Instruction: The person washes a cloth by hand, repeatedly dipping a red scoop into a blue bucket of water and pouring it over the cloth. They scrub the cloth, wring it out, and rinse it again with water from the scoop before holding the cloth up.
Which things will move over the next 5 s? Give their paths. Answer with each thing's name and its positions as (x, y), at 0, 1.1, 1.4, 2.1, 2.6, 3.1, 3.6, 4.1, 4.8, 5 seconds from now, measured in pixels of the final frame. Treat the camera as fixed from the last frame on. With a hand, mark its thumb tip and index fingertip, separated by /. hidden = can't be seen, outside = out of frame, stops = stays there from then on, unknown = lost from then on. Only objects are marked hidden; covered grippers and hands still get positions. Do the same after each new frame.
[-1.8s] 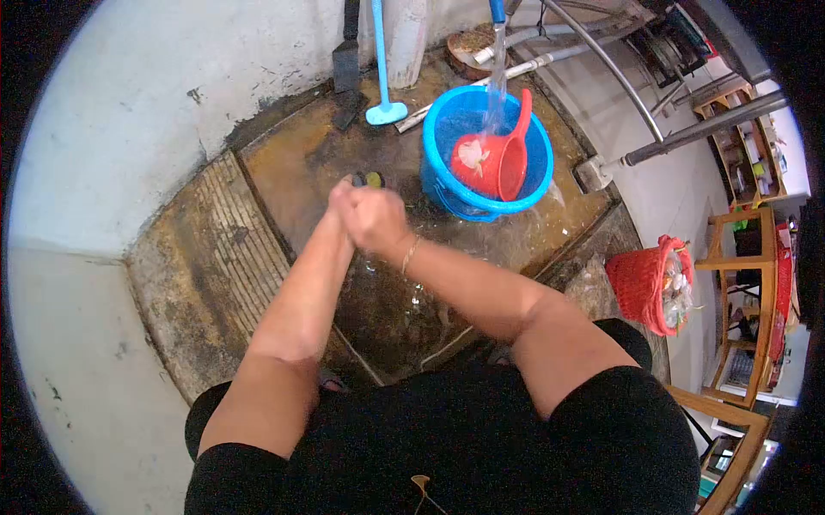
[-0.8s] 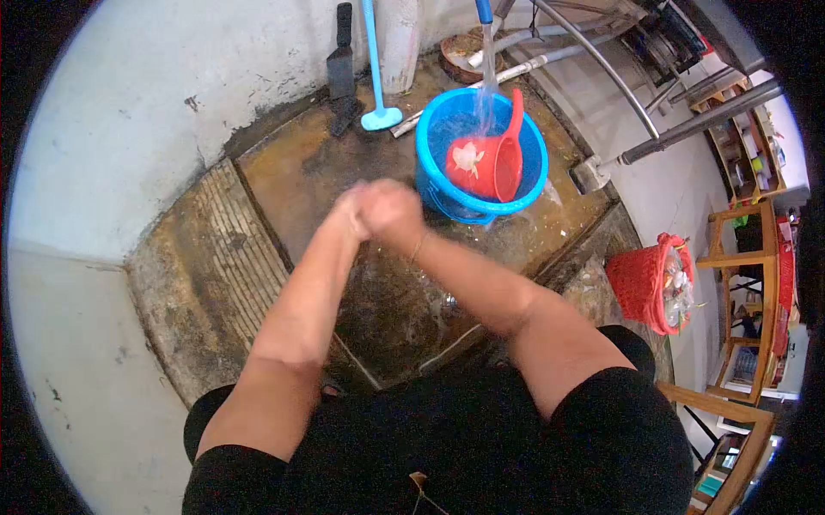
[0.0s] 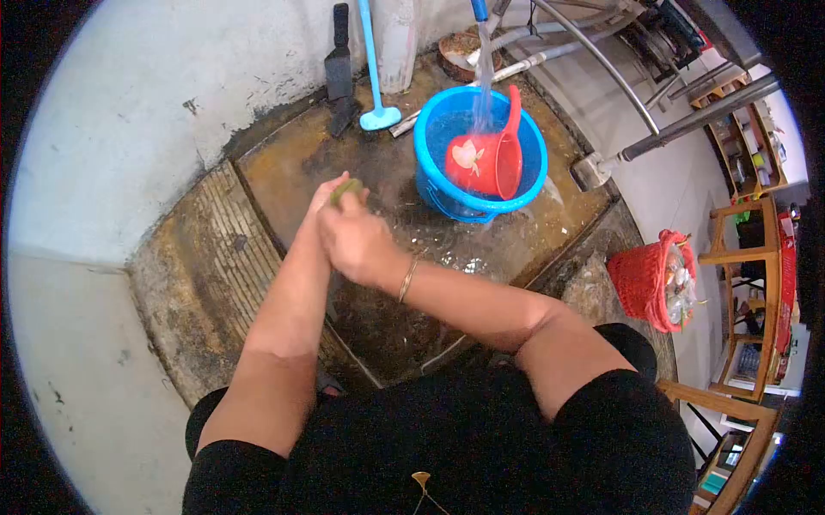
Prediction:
olive green and dark grey cloth: (346, 192) (375, 221) (350, 209) (374, 132) (347, 168) (358, 143) (356, 120) (347, 152) (338, 188) (329, 177)
left hand: (348, 174)/(360, 182) (360, 173)/(378, 186) (362, 161)/(379, 180) (379, 129)/(390, 134) (388, 191)/(385, 197) (371, 131)/(375, 151) (399, 162)/(393, 170) (404, 196)/(390, 189) (360, 166)/(384, 174) (351, 162)/(360, 167)
right hand: (334, 223)/(339, 210) (355, 201)/(352, 192) (344, 222)/(343, 204) (358, 117)/(355, 104) (351, 174)/(360, 174) (381, 97)/(348, 111) (349, 136)/(355, 132) (362, 176)/(368, 175) (344, 163)/(349, 176) (350, 181)/(362, 188)

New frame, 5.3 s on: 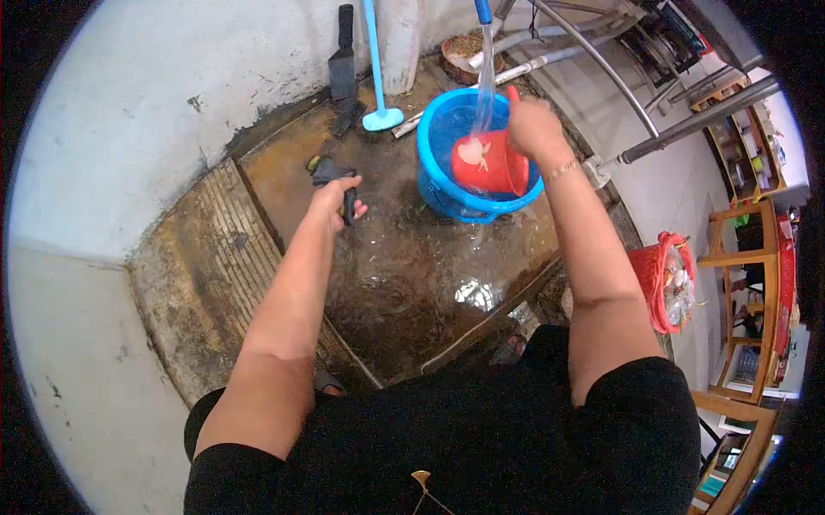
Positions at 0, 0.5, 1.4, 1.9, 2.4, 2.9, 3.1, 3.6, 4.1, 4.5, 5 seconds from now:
olive green and dark grey cloth: (333, 179) (370, 197) (398, 211) (407, 204) (385, 209) (405, 189) (402, 185) (355, 197) (323, 208) stops
red plastic water scoop: (490, 162) (478, 150) (478, 119) (422, 99) (401, 116) (427, 113) (439, 97) (473, 137) (471, 160) stops
left hand: (356, 174)/(351, 181) (394, 200)/(384, 204) (407, 187)/(401, 192) (410, 181)/(410, 175) (391, 171)/(385, 159) (401, 178)/(396, 165) (397, 175)/(395, 160) (346, 174)/(349, 161) (311, 186)/(314, 173) (315, 188)/(317, 175) (317, 192)/(319, 181)
right hand: (517, 121)/(520, 116) (491, 127)/(496, 130) (496, 141)/(501, 150) (417, 128)/(418, 136) (398, 148)/(405, 147) (424, 162)/(444, 162) (450, 156)/(462, 149) (488, 141)/(498, 138) (402, 340)/(385, 332) (394, 373)/(381, 367) (414, 381)/(404, 373)

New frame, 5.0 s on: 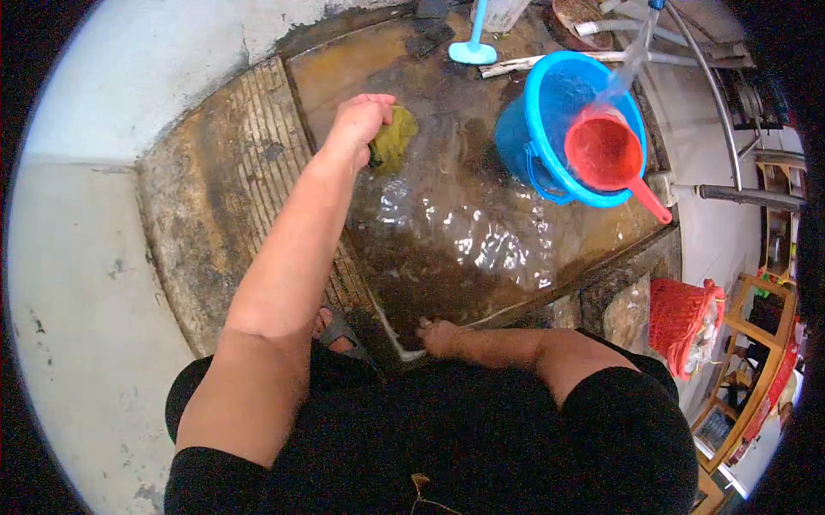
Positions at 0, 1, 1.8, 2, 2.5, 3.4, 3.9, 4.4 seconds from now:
olive green and dark grey cloth: (392, 138) (408, 141) (420, 142) (424, 145) (421, 148) (425, 150) (432, 156) (447, 156)
left hand: (387, 114)/(393, 102) (406, 120)/(412, 104) (419, 123)/(425, 108) (422, 125)/(428, 111) (421, 131)/(429, 117) (426, 130)/(430, 118) (432, 136)/(439, 124) (448, 135)/(457, 123)
right hand: (432, 347)/(423, 333) (422, 326)/(420, 318) (424, 322)/(427, 312) (425, 330)/(427, 322) (409, 338)/(402, 330) (443, 346)/(442, 343) (453, 319)/(455, 316) (528, 250)/(529, 252)

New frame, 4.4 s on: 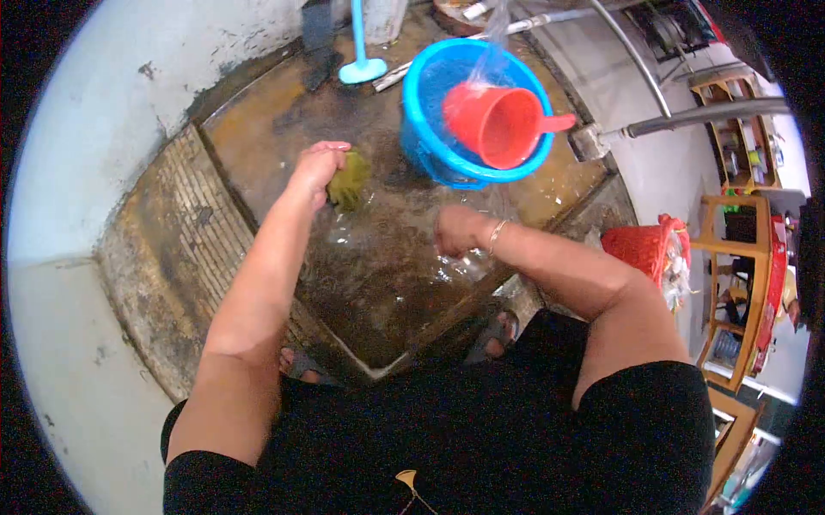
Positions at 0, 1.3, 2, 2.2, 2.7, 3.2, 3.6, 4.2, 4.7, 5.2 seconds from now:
olive green and dark grey cloth: (347, 179) (351, 176) (347, 179) (343, 177) (339, 172) (336, 170) (322, 173) (323, 176) stops
left hand: (343, 159)/(349, 146) (344, 153)/(351, 139) (337, 156)/(343, 142) (338, 155)/(346, 141) (332, 148)/(339, 134) (330, 146)/(337, 130) (316, 154)/(322, 139) (317, 159)/(322, 146) stops
right hand: (451, 244)/(454, 245) (753, 253)/(750, 250) (689, 268)/(689, 269) (689, 259)/(693, 264) (632, 203)/(636, 204) (397, 280)/(384, 264) (376, 351)/(368, 344) (387, 353)/(386, 348) (370, 343)/(370, 338) (369, 340)/(367, 331)

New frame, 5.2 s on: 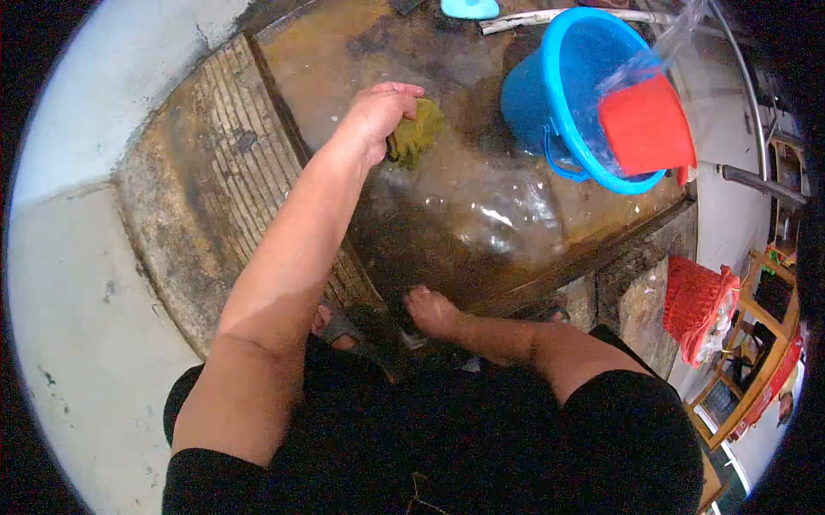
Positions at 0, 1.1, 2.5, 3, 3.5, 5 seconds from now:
olive green and dark grey cloth: (414, 130) (429, 134) (438, 133) (425, 111) (429, 115) (428, 123)
square metal drain cover: (412, 332) (431, 277) (547, 233) hidden hidden (552, 214)
left hand: (416, 107)/(423, 91) (431, 112)/(440, 96) (438, 107)/(447, 88) (420, 85)/(430, 66) (428, 88)/(439, 70) (426, 95)/(435, 77)
right hand: (415, 308)/(415, 297) (448, 265)/(445, 261) (537, 242)/(565, 219) (503, 213)/(498, 201) (506, 205)/(506, 199) (446, 295)/(447, 280)

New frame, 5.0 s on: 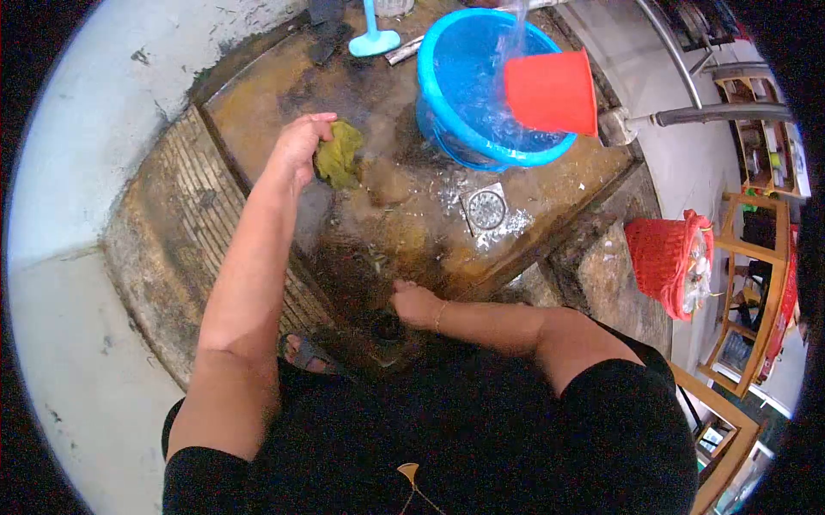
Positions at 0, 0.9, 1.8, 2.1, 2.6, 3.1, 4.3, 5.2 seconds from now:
olive green and dark grey cloth: (338, 153) (373, 169) (372, 143) (405, 159) (414, 156) (378, 161) (363, 281) (347, 251)
red plastic water scoop: (550, 93) (550, 93) (550, 93) (550, 93) (520, 58) (493, 47) (512, 77) (623, 150)
left hand: (329, 130)/(337, 114) (367, 142)/(361, 129) (372, 115)/(368, 99) (410, 117)/(411, 115) (413, 125)/(412, 126) (377, 107)/(386, 119) (318, 230)/(320, 223) (327, 217)/(330, 210)
right hand: (402, 307)/(401, 294) (431, 177)/(437, 173) (466, 88)/(469, 81) (482, 78)/(469, 75) (576, 45)/(587, 63) (555, 89)/(568, 79) (552, 126)/(559, 123) (640, 160)/(638, 168)

